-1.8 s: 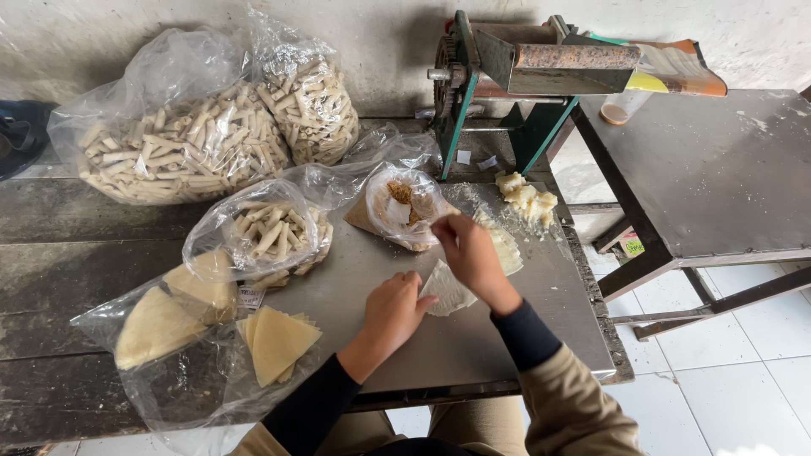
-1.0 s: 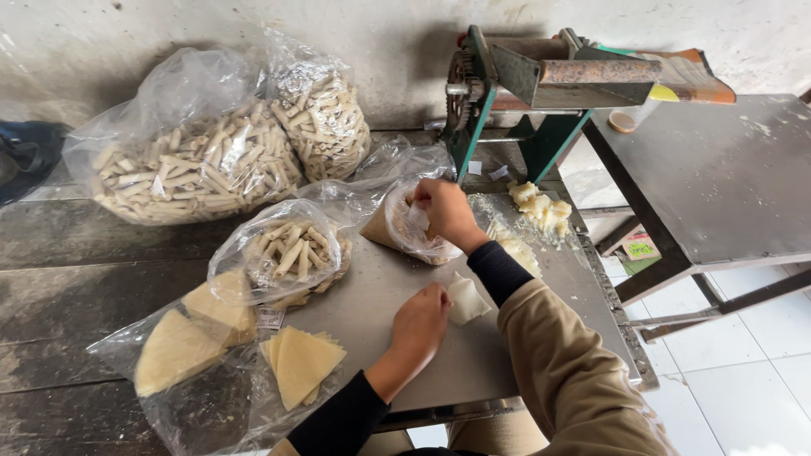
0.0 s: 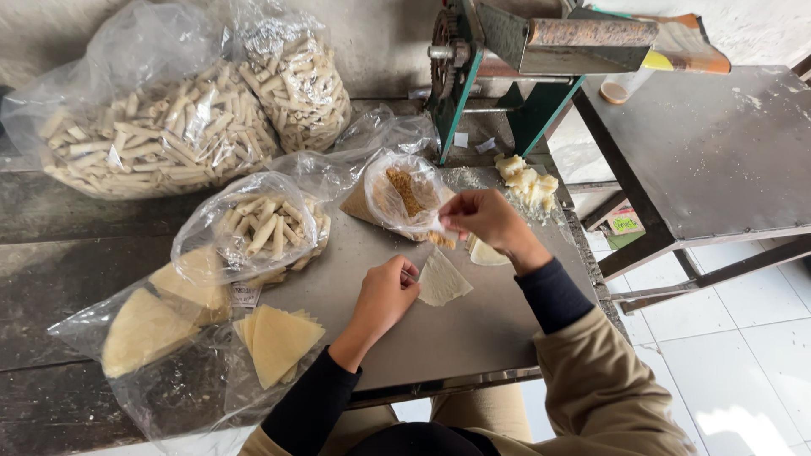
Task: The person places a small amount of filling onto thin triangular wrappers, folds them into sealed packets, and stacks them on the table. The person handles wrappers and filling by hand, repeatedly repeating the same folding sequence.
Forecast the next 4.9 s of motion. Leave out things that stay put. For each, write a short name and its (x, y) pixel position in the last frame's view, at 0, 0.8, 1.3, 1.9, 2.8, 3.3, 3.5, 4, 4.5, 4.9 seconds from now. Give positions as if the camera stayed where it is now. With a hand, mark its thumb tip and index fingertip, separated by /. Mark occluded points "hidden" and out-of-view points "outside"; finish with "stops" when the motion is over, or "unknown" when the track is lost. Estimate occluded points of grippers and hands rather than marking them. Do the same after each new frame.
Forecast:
small white scoop: (442, 231) (417, 209) (398, 192) stops
thin triangular wrapper: (441, 280) (435, 282) (441, 281) (433, 277) (430, 264) (427, 265) (425, 266) (432, 280) (432, 284) (428, 260)
left hand: (419, 285)/(413, 274) (418, 280)/(410, 272) (429, 289)/(428, 277) (433, 313)/(431, 295) (423, 277)/(419, 280) (427, 273)/(420, 273) (425, 265)/(416, 264) (429, 283)/(420, 278) (425, 281)/(420, 279) (420, 244)/(411, 236)
right hand: (443, 220)/(442, 217) (459, 259)/(448, 253) (464, 250)/(462, 241) (442, 296)/(438, 283) (435, 278)/(437, 273) (437, 270)/(437, 265) (434, 261)/(438, 254) (438, 275)/(443, 269) (441, 279)/(442, 274) (427, 242)/(441, 236)

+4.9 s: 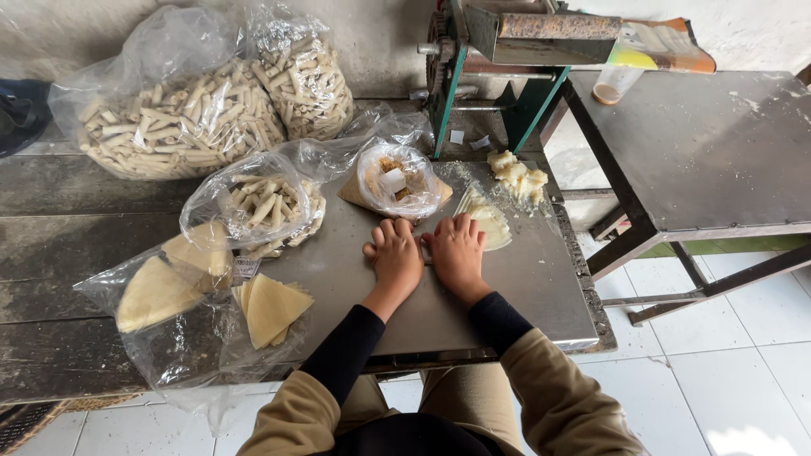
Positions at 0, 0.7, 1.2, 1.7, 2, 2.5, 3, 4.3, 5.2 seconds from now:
small white scoop: (393, 181) (393, 181) (393, 181) (410, 186) (419, 189) (434, 194) (436, 260) (437, 262) (394, 170)
thin triangular wrapper: (489, 228) (483, 225) (465, 246) (445, 271) (448, 274) (441, 271) (436, 273) (440, 276) (446, 274)
left hand: (418, 238)/(410, 230) (286, 200)/(273, 204) (403, 251)/(400, 247) (431, 280)/(418, 274) (430, 273)/(421, 273) (417, 273)/(410, 266) (414, 274)/(410, 267) (416, 278)/(413, 271) (431, 282)/(434, 272)
right hand: (426, 237)/(440, 232) (494, 216)/(493, 213) (432, 251)/(428, 243) (394, 180)/(397, 172) (395, 181)/(392, 174) (441, 188)/(440, 189) (448, 268)/(436, 261) (446, 263)/(439, 257) (465, 276)/(476, 266)

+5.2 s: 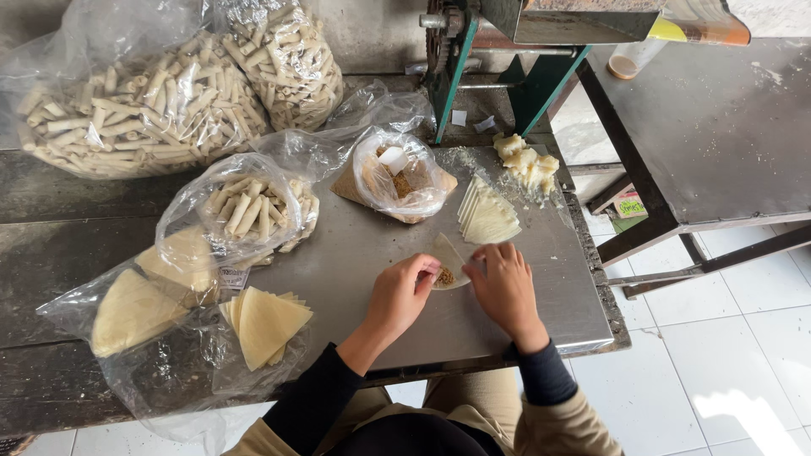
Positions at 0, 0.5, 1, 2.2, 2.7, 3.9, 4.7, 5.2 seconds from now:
thin triangular wrapper: (447, 265) (438, 260) (437, 260) (438, 249) (437, 247) (440, 262) (439, 244) hidden
left hand: (433, 275)/(435, 264) (430, 280)/(432, 267) (426, 277)/(426, 273) (426, 263)/(425, 260) (431, 256)/(426, 254) (433, 261)/(431, 264) (441, 246)/(432, 240) (225, 182)/(195, 173)
right hand: (467, 267)/(479, 256) (445, 284)/(449, 269) (441, 287)/(439, 272) (441, 264)/(446, 258) (443, 258)/(446, 252) (449, 258)/(448, 256) (468, 241)/(476, 223) (470, 236)/(476, 226)

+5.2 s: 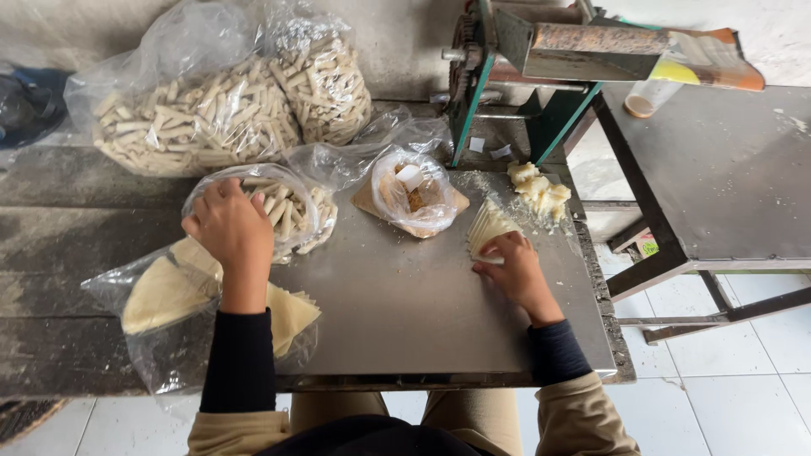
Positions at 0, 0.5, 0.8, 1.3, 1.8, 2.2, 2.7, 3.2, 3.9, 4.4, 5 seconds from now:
small white scoop: (409, 177) (409, 177) (409, 177) (409, 177) (409, 177) (416, 186) (423, 194) (453, 264) (462, 286) (402, 196) (402, 196)
thin triangular wrapper: (495, 233) (511, 224) (506, 218) (502, 200) (448, 280) (453, 286) stops
left hand: (257, 188)/(231, 178) (486, 254)/(492, 244) (479, 259)/(483, 250) (470, 252)/(475, 248) (435, 267)/(429, 268) (436, 284)/(429, 280) (434, 294)/(424, 274) (427, 292)/(422, 272) (425, 289)/(422, 269) (435, 280)/(434, 263) (439, 286)/(437, 272)
right hand: (482, 259)/(488, 250) (527, 210)/(529, 205) (520, 197)/(522, 194) (516, 181)/(511, 179) (422, 173)/(430, 162) (418, 175)/(422, 166) (430, 188)/(431, 186) (469, 260)/(467, 257) (469, 287)/(466, 278) (442, 186)/(448, 172) (472, 302)/(477, 298)

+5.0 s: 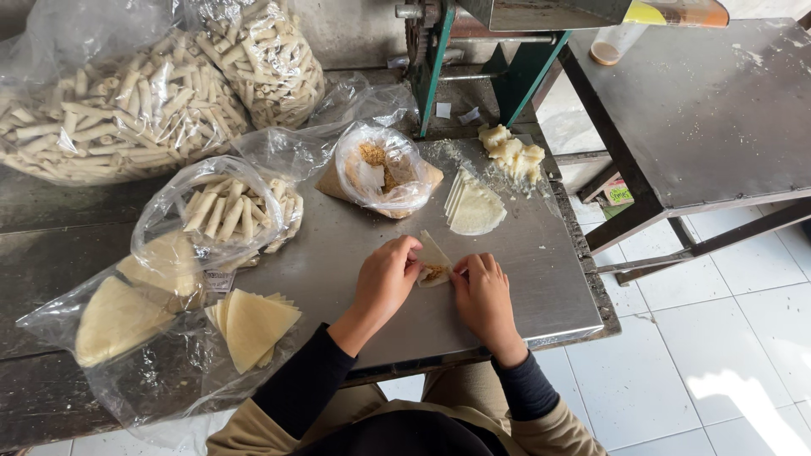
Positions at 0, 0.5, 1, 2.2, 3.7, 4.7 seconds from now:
left hand: (420, 263)/(416, 249) (423, 262)/(419, 250) (416, 283)/(418, 274) (420, 252)/(411, 249) (417, 250)/(410, 247) (244, 197)/(232, 213)
right hand: (455, 273)/(460, 269) (439, 278)/(436, 265) (432, 286)/(428, 268) (429, 250)/(434, 245) (431, 245)/(435, 239) (462, 209)/(467, 205)

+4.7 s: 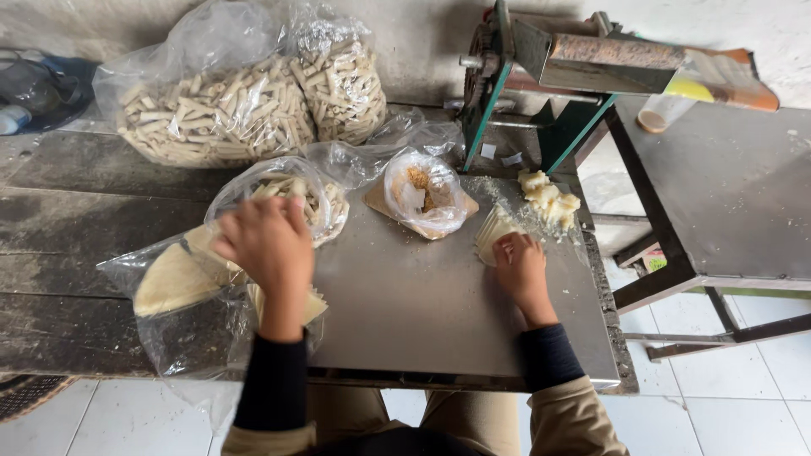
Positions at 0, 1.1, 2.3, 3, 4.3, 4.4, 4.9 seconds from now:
small white scoop: (412, 196) (412, 196) hidden hidden (429, 194) (435, 193) (462, 264)
thin triangular wrapper: (501, 234) (521, 221) (459, 280) (469, 275) (460, 277) stops
left hand: (297, 199)/(284, 212) (476, 265)/(487, 248) (451, 279)/(446, 266) (453, 280)/(449, 266) (444, 282)/(438, 267) (442, 283)/(437, 267) (434, 282)/(431, 268)
right hand: (492, 247)/(498, 245) (540, 199)/(538, 194) (422, 195)/(436, 186) (435, 202)/(429, 194) (441, 191)/(441, 187) (445, 188)/(446, 187) (474, 260)/(472, 256)

